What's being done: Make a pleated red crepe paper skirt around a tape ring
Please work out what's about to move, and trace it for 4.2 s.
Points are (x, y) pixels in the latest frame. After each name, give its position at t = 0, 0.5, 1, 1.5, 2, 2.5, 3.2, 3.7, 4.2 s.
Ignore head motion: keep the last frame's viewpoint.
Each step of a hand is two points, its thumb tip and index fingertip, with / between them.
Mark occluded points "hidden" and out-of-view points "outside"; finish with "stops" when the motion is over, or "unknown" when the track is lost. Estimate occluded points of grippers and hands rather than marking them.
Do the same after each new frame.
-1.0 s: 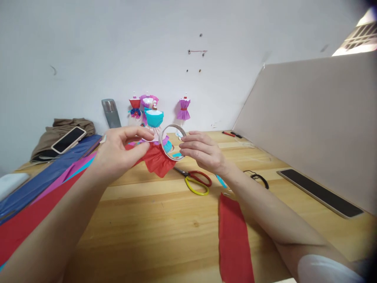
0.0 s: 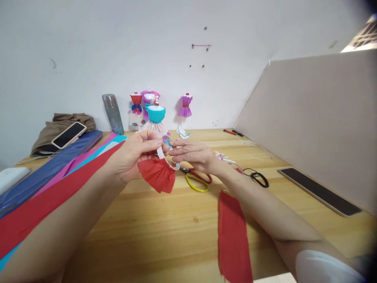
white tape ring with pleated red crepe paper skirt: (162, 167) (171, 166) (176, 161) (179, 162) (182, 162) (180, 163) (176, 169) (175, 169) (172, 167)
left hand: (169, 141)/(155, 143) (174, 142)/(159, 145) (176, 145)/(164, 146) (179, 151)/(166, 149) (178, 149)/(166, 147) (178, 145)/(170, 143) (185, 158)/(179, 141) (184, 153)/(180, 140) (180, 154)/(178, 149)
right hand: (183, 161)/(172, 165) (188, 150)/(175, 156) (181, 159)/(178, 166) (179, 160)/(183, 169) (180, 157)/(187, 168) (180, 157)/(182, 163) (184, 163)/(184, 164) (185, 163)/(182, 164) (176, 167)/(178, 163)

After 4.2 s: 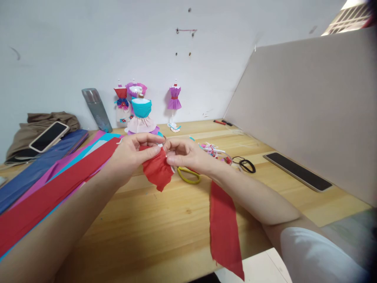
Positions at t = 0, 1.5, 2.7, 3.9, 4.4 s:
white tape ring with pleated red crepe paper skirt: (159, 163) (162, 155) stops
left hand: (166, 149)/(165, 143) (159, 143)/(166, 144) (159, 144)/(165, 147) (160, 146)/(166, 153) (156, 144)/(166, 130)
right hand: (162, 164)/(166, 159) (162, 157)/(167, 156) (162, 155)/(167, 156) stops

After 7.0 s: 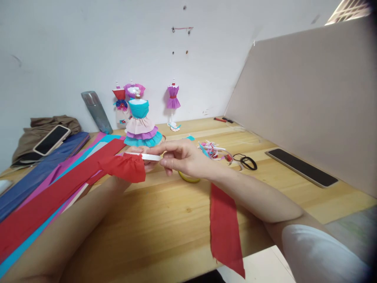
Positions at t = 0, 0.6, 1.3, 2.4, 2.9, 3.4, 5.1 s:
white tape ring with pleated red crepe paper skirt: (132, 164) (126, 153) (130, 152) (127, 152) (131, 155) (133, 155) (149, 164)
left hand: (146, 149)/(141, 158) (147, 151)/(135, 160) (148, 148)/(135, 157) (141, 140)/(137, 152) (131, 129)/(129, 142) (129, 138)/(122, 150) unknown
right hand: (158, 164)/(145, 158) (156, 163)/(149, 160) (161, 157)/(154, 150) (163, 152)/(167, 155) (168, 148)/(173, 153) (171, 147)/(175, 153) (159, 155)/(163, 154)

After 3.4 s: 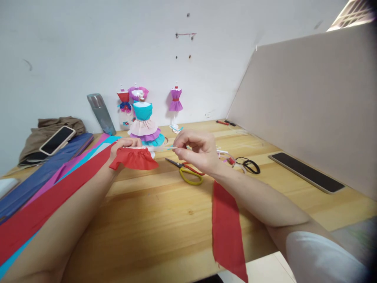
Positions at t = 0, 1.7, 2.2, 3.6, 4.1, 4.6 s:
white tape ring with pleated red crepe paper skirt: (136, 156) (152, 165) (131, 152) (157, 176) (158, 185) (161, 181)
right hand: (174, 149)/(179, 155) (162, 157)/(166, 156) (167, 155)/(159, 150) (168, 159)/(166, 166) unknown

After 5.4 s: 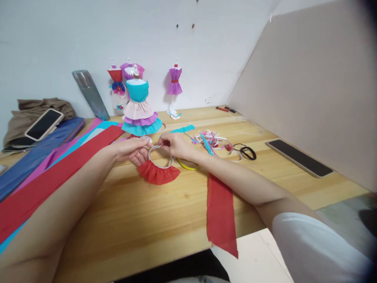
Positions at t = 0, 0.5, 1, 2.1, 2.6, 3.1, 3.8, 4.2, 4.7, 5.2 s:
white tape ring with pleated red crepe paper skirt: (160, 167) (159, 167) (160, 170) (184, 118) (172, 96) (146, 75) (157, 83) (159, 85) stops
scissors with yellow and red handles: (187, 164) (187, 164) (187, 164) (185, 159) (198, 150) (235, 127) (220, 131) (218, 131) (213, 131) (219, 129)
left hand: (156, 139)/(154, 150) (146, 163)/(157, 151) (149, 155)/(156, 150) (165, 128)/(160, 137) (160, 136)/(168, 143) (136, 116)/(147, 119) (142, 121)/(142, 138) (144, 122)/(148, 135) (143, 121)/(147, 134) (144, 122)/(152, 130)
right hand: (162, 147)/(162, 148) (164, 147)/(161, 149) (162, 151)/(159, 152) (188, 161)/(179, 154) unknown

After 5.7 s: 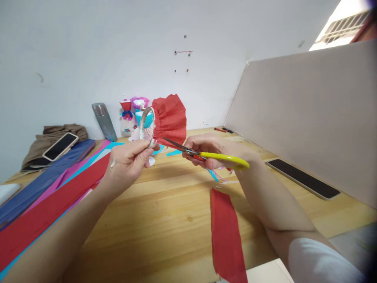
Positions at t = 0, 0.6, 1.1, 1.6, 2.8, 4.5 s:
white tape ring with pleated red crepe paper skirt: (165, 122) (164, 122) (161, 119) (165, 125) (175, 135) hidden
scissors with yellow and red handles: (206, 155) (206, 154) (203, 153) (200, 155) (192, 177) (194, 176)
left hand: (152, 148)/(157, 155) (150, 147)/(151, 158) (150, 146)/(148, 158) (151, 148)/(155, 156) (150, 157)/(153, 164) unknown
right hand: (205, 171)/(190, 159) (202, 171)/(190, 159) (194, 166)/(187, 159) (200, 169)/(186, 160) (186, 175)/(191, 172) (200, 143)/(203, 148)

